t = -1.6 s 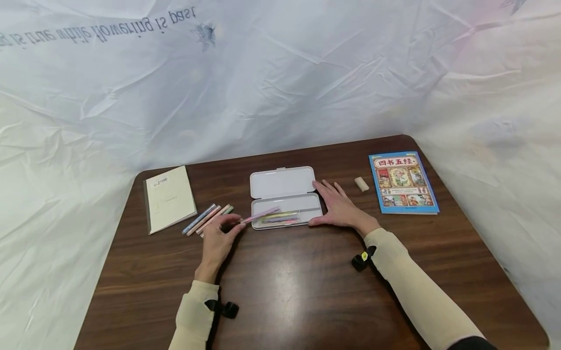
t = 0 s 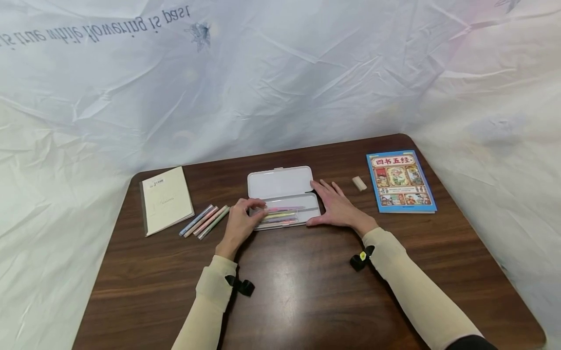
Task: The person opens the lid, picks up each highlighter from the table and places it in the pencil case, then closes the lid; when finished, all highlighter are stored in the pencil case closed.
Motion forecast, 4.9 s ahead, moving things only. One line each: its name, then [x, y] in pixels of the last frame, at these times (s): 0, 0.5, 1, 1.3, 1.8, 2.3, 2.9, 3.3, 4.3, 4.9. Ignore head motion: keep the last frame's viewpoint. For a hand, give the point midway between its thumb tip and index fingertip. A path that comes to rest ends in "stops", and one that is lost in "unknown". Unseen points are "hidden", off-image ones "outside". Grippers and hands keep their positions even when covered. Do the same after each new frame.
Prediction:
green highlighter: [214, 224] [214, 224] [214, 224] [214, 224] [215, 221] [217, 223] [218, 223] [221, 219] [270, 204] [281, 203]
left hand: [268, 210] [266, 211] [242, 209] [215, 221] [204, 230] [207, 232] [207, 231] [211, 227] [260, 207] [272, 205]

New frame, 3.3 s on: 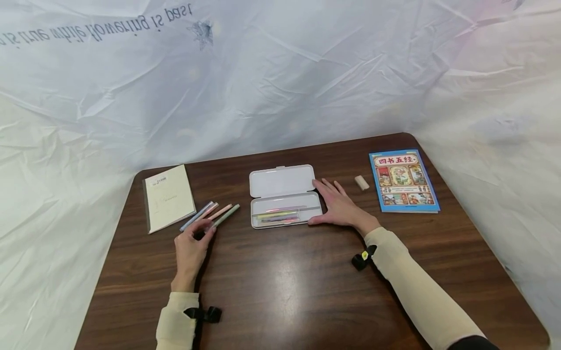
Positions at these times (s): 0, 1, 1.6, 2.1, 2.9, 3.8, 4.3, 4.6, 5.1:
green highlighter: [224, 218] [272, 203] [283, 202] stops
left hand: [213, 226] [262, 206] [274, 203] [277, 204] [256, 200] [208, 221] stops

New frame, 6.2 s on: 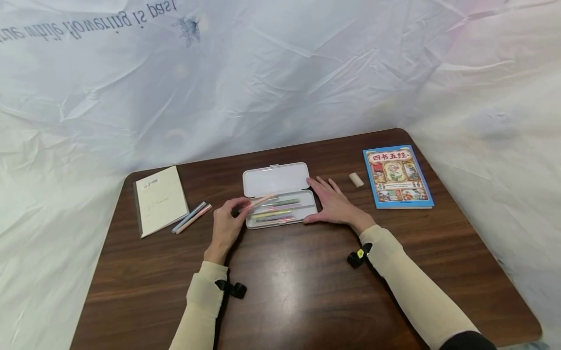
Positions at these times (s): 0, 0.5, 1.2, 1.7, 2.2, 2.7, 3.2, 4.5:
peach highlighter: [259, 202] [273, 198] [278, 197] stops
left hand: [251, 205] [265, 200] [270, 199] [269, 199] [246, 201] [200, 213] [185, 220] [189, 224]

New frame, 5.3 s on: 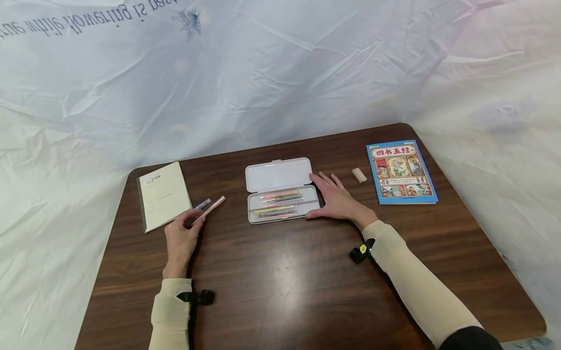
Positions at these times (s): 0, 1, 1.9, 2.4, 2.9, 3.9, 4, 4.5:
coral pink highlighter: [208, 211] [254, 198] [277, 196] stops
left hand: [202, 215] [247, 201] [270, 199] [274, 199] [276, 198] [235, 200] [222, 203] [183, 215]

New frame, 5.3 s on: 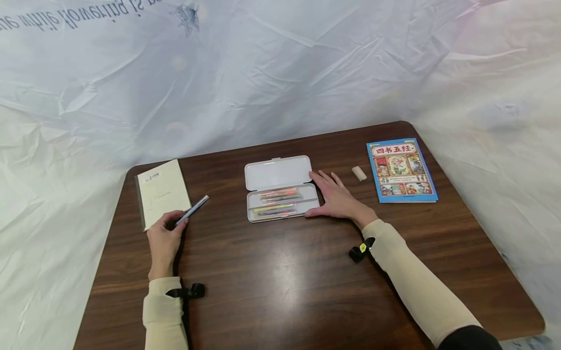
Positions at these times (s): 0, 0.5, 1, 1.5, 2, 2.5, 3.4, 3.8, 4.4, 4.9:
blue highlighter: [192, 210] [192, 210] [196, 208] [209, 203] [229, 198] [251, 195] [280, 196] stops
left hand: [183, 217] [183, 217] [186, 214] [200, 209] [222, 202] [245, 198] [272, 196] [273, 197] [269, 193] [248, 165]

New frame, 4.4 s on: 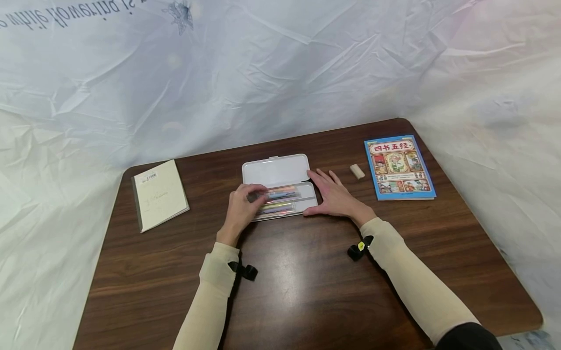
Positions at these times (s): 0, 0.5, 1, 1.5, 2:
white hinged pencil case: [279, 188] [279, 188] [279, 186] [282, 198] [282, 199]
left hand: [267, 192] [245, 164] [246, 160] [244, 185] [251, 201]

